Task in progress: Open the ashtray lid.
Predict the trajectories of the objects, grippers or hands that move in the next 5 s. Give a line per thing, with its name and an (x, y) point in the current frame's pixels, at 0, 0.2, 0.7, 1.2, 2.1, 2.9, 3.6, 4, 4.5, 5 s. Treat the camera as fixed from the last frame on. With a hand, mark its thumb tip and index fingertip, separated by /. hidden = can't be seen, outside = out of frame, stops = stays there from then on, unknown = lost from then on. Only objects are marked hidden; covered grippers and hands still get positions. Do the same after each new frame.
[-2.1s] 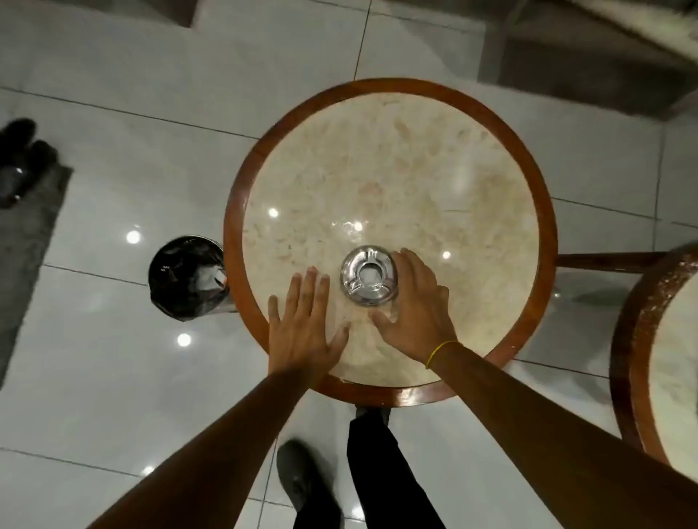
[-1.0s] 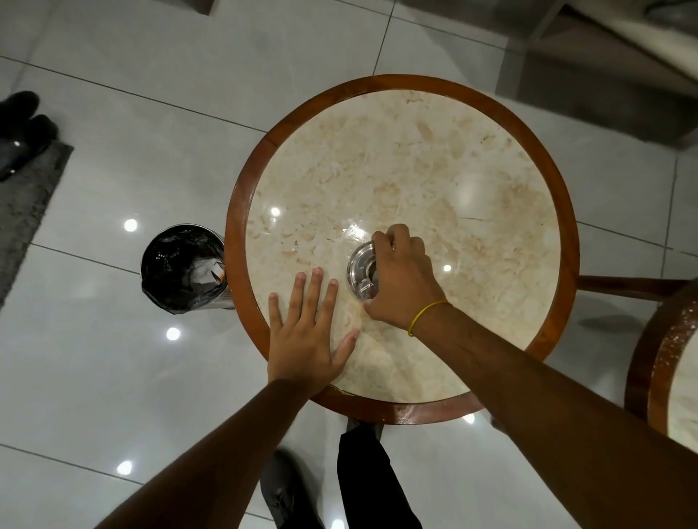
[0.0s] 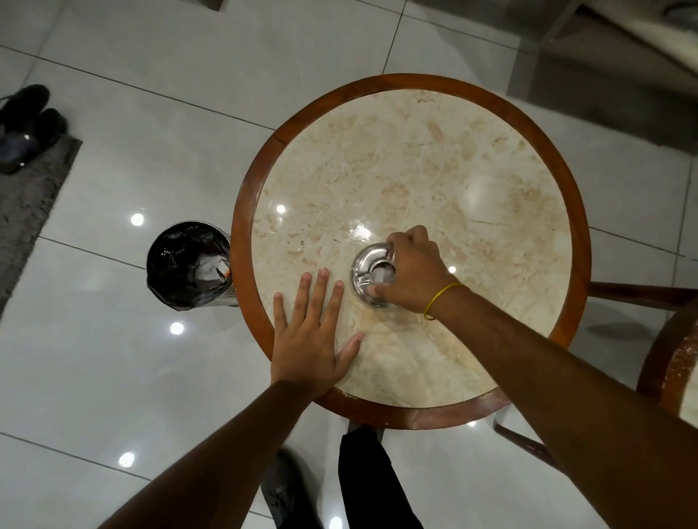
ring-shaped steel ashtray lid: (381, 274) (378, 274) (377, 282) (380, 282) (389, 265) (387, 267) (407, 264) stops
round steel ashtray bowl: (381, 277) (381, 277) (381, 277) (381, 277) (386, 272) (386, 271) (406, 266) (404, 267) (402, 268) (405, 262)
left hand: (357, 329)/(332, 279) (358, 329)/(332, 280) (358, 328)/(333, 280) (359, 329)/(333, 280) (366, 276)/(366, 251) (371, 239)/(401, 244) (370, 266)/(388, 259) (371, 267)/(382, 260) (371, 268)/(382, 260) (367, 260)/(368, 248)
right hand: (371, 290)/(391, 249) (401, 269)/(397, 258) (388, 277)/(386, 261) (383, 283)/(394, 261) (396, 259)/(397, 239) (376, 295)/(384, 230) (396, 294)/(404, 229) (395, 299)/(400, 229) (395, 303)/(397, 232) (400, 292)/(403, 223)

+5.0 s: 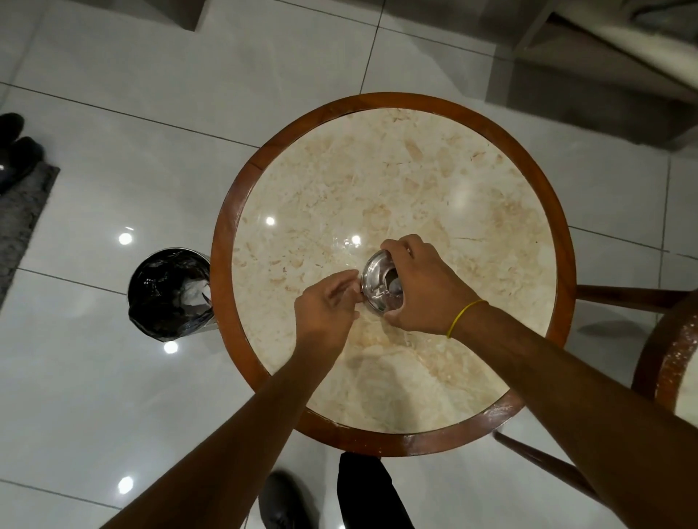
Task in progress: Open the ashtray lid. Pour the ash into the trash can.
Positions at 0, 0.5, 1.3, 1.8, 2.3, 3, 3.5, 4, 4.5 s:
ring-shaped steel ashtray lid: (392, 281) (397, 276) (486, 280) (494, 286) stops
round steel ashtray bowl: (389, 285) (387, 281) (387, 281) (380, 278) (218, 238) (116, 299) (121, 294) (117, 295) (129, 300)
left hand: (350, 284)/(351, 272) (338, 327)/(312, 284) (336, 327)/(312, 282) (334, 326)/(310, 281) (333, 327)/(311, 283) (329, 331)/(305, 293) (328, 329)/(303, 291) (330, 334)/(311, 306) (323, 335)/(303, 304)
right hand: (386, 316)/(385, 246) (389, 311)/(399, 236) (467, 305)/(496, 255) (408, 289)/(406, 273) (245, 236)/(232, 222) (142, 299)/(123, 287) (138, 291)/(124, 282) stops

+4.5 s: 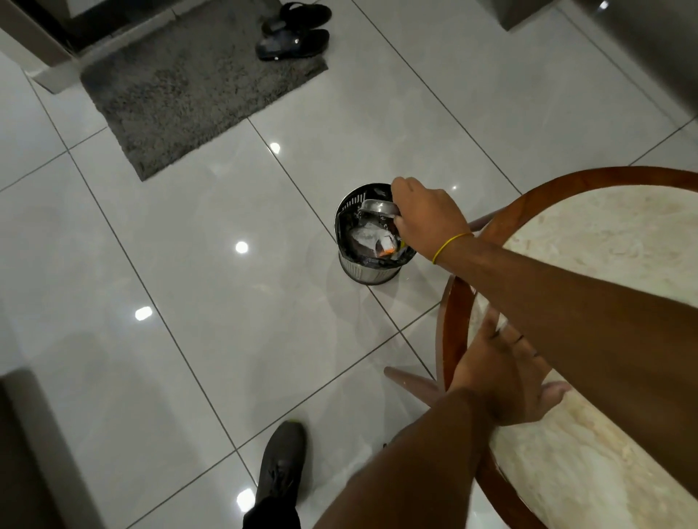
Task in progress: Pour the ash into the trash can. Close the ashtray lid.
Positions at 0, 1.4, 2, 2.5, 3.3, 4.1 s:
ring-shaped steel ashtray lid: outside outside outside outside (670, 402) (647, 398)
round steel ashtray bowl: (383, 208) (574, 220) (655, 402) stops
left hand: (547, 377)/(537, 331) (573, 384)/(575, 327) (572, 383)/(578, 325) (573, 384)/(577, 323) (568, 382)/(574, 322) (565, 379)/(571, 321)
right hand: (403, 211)/(402, 196) (614, 244)/(624, 231) outside outside (681, 440)/outside (655, 437)/(695, 375)

